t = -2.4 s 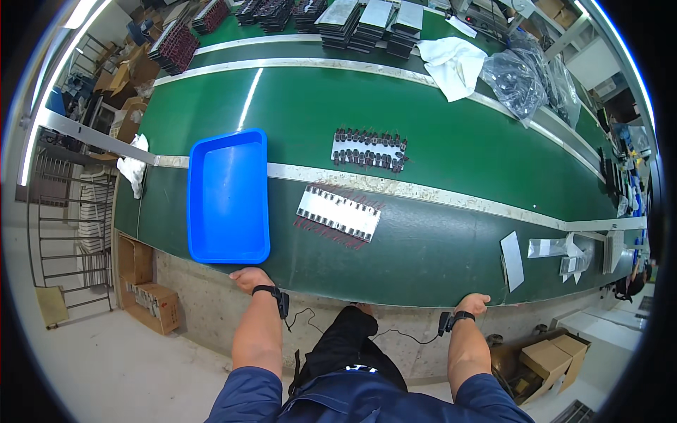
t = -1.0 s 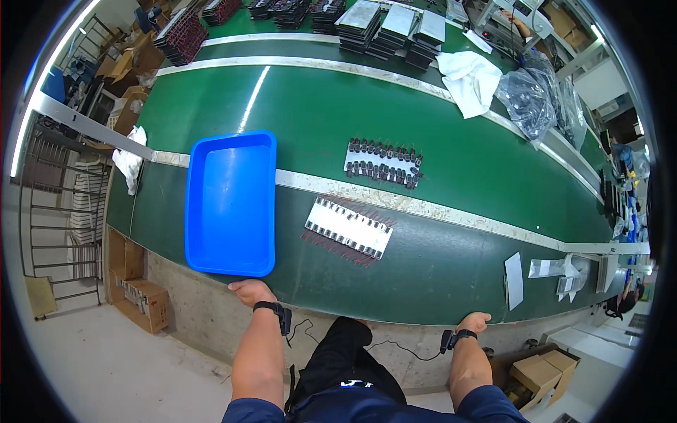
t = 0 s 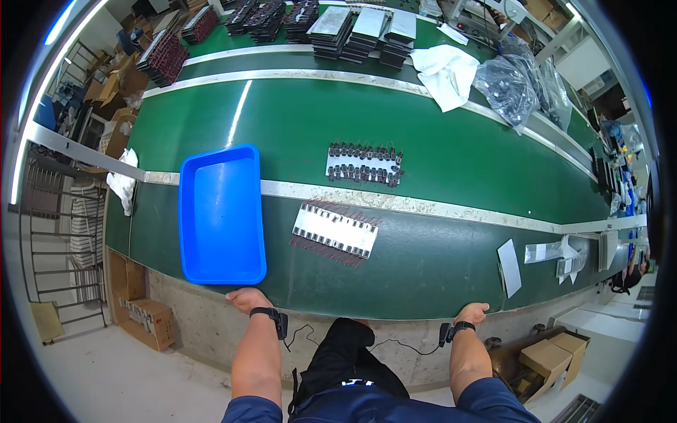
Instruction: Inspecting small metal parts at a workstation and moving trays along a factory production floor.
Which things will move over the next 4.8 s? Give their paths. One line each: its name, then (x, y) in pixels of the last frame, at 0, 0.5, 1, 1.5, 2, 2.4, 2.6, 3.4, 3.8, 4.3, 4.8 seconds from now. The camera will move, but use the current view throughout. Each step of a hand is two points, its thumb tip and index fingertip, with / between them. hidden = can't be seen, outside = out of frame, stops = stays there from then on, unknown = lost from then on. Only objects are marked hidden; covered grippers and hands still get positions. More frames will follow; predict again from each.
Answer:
left hand: (226, 294)/(241, 293) (228, 289)/(239, 293) (237, 288)/(229, 292) (232, 300)/(228, 296) (245, 300)/(236, 291) (244, 305)/(235, 295) (246, 304)/(236, 295) (228, 292)/(235, 295) stops

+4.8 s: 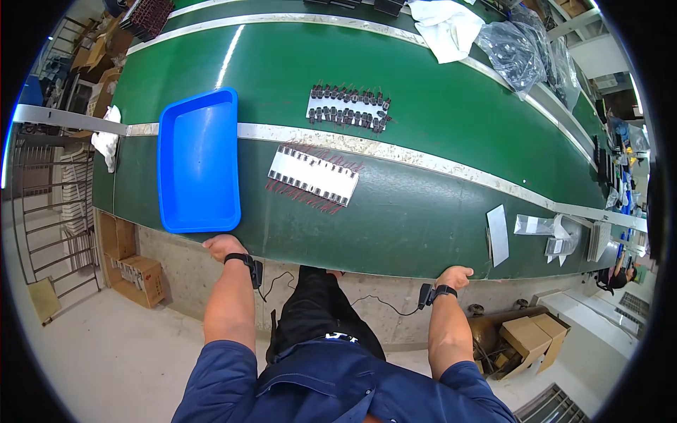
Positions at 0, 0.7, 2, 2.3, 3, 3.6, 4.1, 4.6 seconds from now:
left hand: (204, 244)/(224, 246) (202, 244)/(222, 244) (215, 243)/(210, 236) (204, 213)/(216, 215) (228, 219)/(229, 222) (262, 247)/(255, 252) (266, 291)/(268, 285) outside
right hand: (473, 271)/(458, 275) (472, 271)/(457, 276) (465, 264)/(454, 270) (465, 262)/(453, 267) (437, 276)/(425, 277) (408, 281)/(402, 284) (376, 303)/(368, 304) (404, 315)/(399, 312)

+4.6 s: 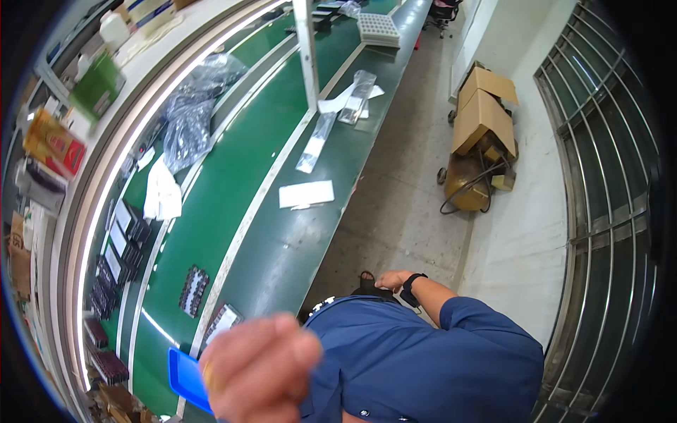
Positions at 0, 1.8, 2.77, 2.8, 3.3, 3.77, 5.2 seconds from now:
left hand: (304, 370)/(298, 361) outside outside outside outside outside unknown
right hand: (375, 285)/(379, 285) (536, 22)/(537, 11) outside outside outside outside outside

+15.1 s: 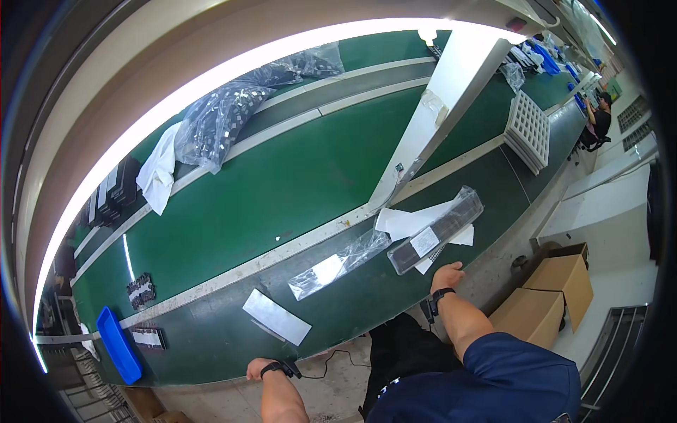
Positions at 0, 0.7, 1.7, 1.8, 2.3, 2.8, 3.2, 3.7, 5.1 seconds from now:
left hand: (246, 377)/(260, 369) (246, 376)/(259, 368) (247, 372)/(260, 369) (248, 369)/(261, 368) (267, 363)/(266, 374) (272, 365)/(266, 371) (270, 370)/(260, 371) (273, 362)/(263, 363) (550, 225)/(546, 233)
right hand: (461, 263)/(456, 272) (460, 263)/(455, 273) (461, 263)/(455, 273) (460, 263)/(456, 272) (462, 263)/(456, 272) (461, 263)/(456, 272) (456, 263)/(451, 273) (450, 263)/(445, 273) (543, 291)/(522, 282)

